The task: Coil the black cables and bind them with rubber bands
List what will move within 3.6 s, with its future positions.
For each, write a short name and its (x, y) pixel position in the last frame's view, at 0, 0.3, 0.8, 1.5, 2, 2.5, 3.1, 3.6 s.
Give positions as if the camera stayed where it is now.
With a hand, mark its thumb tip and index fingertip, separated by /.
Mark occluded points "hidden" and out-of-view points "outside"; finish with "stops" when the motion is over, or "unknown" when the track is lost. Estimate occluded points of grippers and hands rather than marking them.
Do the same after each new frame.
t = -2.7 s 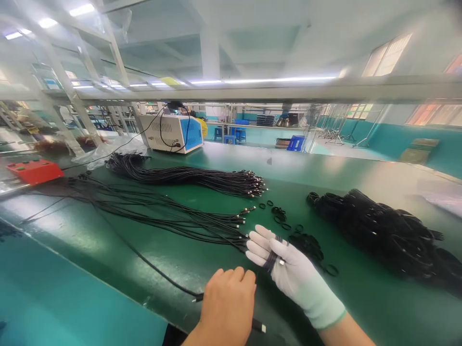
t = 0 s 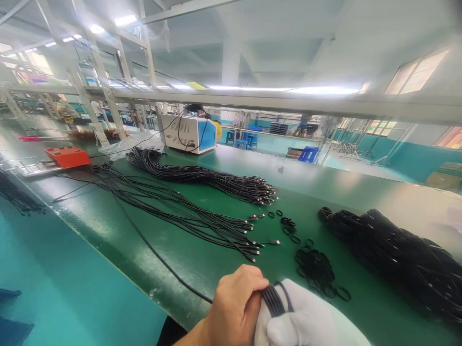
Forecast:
black cable: (274, 301) (281, 308) (274, 311) (273, 286) (269, 284) (271, 275) (266, 284) (271, 284)
left hand: (257, 289)/(272, 292) (269, 293)/(292, 291) (263, 290)/(285, 295) (260, 267)/(267, 265) (261, 270)/(264, 265) (259, 275)/(269, 262) (249, 265)/(262, 261) (255, 263)/(265, 265)
right hand: (267, 329)/(265, 343) (278, 329)/(256, 315) unknown

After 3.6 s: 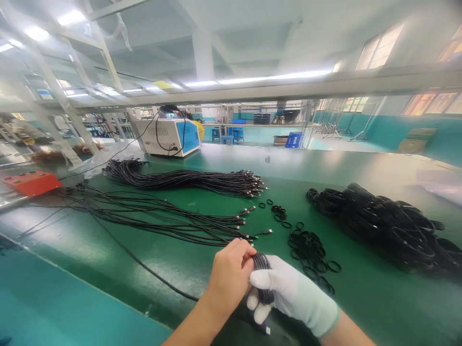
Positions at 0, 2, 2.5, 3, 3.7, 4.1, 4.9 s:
black cable: (263, 277) hidden (272, 276) (304, 264) (292, 256) (289, 270) (268, 253)
black rubber band: hidden hidden hidden hidden (281, 251) (285, 264) hidden
left hand: (247, 259)/(257, 259) (277, 304)/(276, 274) (278, 317)/(268, 276) (263, 281)/(269, 290) (278, 247)/(270, 237) (277, 254)/(291, 240) (273, 257)/(269, 259)

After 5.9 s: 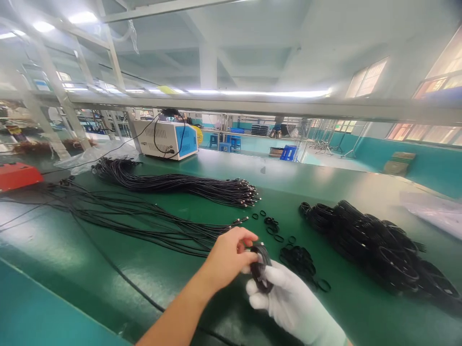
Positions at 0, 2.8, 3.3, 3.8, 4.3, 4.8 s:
black cable: hidden (187, 228) (254, 292) (265, 256) (260, 317) (272, 296)
left hand: (249, 254)/(257, 245) (181, 224)/(193, 224) (251, 276)/(254, 288) (251, 257)/(257, 265) unknown

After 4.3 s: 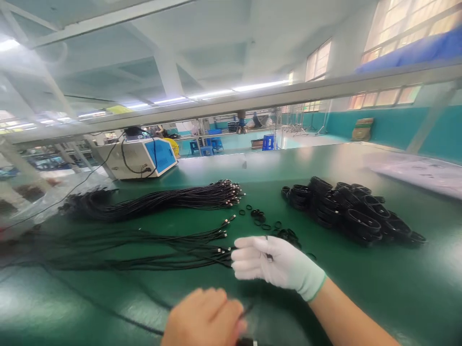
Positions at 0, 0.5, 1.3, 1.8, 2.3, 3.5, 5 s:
black cable: (247, 309) (254, 287) (248, 294) (251, 275) (247, 296) (249, 280) (244, 320)
right hand: (257, 238)/(241, 244) (250, 274)/(227, 276) (249, 301)/(220, 296) (241, 264)/(230, 257) (244, 297)/(230, 293) (244, 260)/(230, 251) (233, 306)/(218, 323)

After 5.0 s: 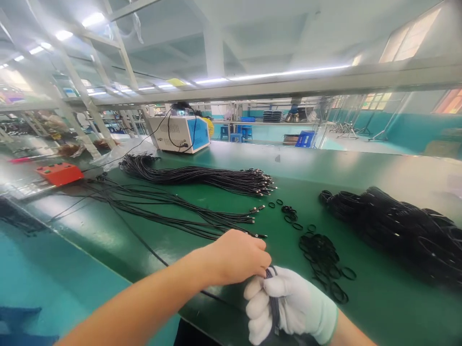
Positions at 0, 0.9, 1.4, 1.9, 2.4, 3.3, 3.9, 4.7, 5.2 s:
black cable: (274, 301) (271, 290) (283, 315) (276, 304) (275, 281) (274, 273) (271, 275) (336, 234) (307, 238)
left hand: (263, 273)/(256, 276) (260, 281)/(266, 278) (269, 295)/(293, 285) (264, 278)/(286, 284) (263, 266)/(284, 271) (264, 260)/(266, 261) (261, 259)/(263, 262) (302, 246)/(303, 245) (293, 241)/(285, 249)
right hand: (267, 285)/(249, 294) (264, 318)/(255, 325) (279, 343)/(257, 327) (301, 301)/(278, 260) (264, 316)/(251, 266) (262, 289)/(257, 280) (258, 280)/(251, 280) (333, 222)/(320, 219) (292, 234)/(287, 228)

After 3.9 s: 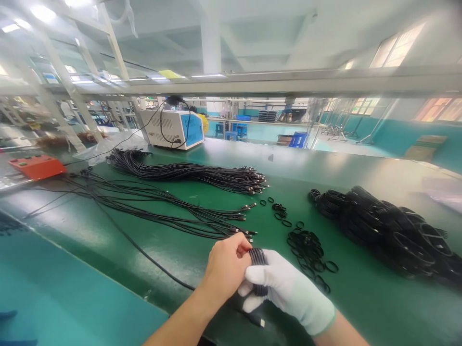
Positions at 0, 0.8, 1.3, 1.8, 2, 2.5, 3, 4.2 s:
black cable: (258, 270) (321, 231) (294, 235) (293, 245) (290, 244) (266, 258) (300, 255) (267, 241)
black rubber band: hidden hidden (278, 242) (274, 257) (267, 265) (270, 274) (277, 253) hidden
left hand: (249, 256)/(252, 258) (290, 242)/(290, 242) (281, 238)/(273, 245) (263, 272)/(266, 276) (263, 279)/(272, 258) (265, 284)/(266, 262) (263, 254)/(263, 245) (268, 243)/(264, 243)
right hand: (245, 275)/(239, 275) (319, 219)/(307, 216) (280, 230)/(276, 225) (289, 269)/(273, 246) (279, 260)/(269, 233) (260, 268)/(259, 231) (307, 282)/(283, 247) (267, 257)/(259, 236)

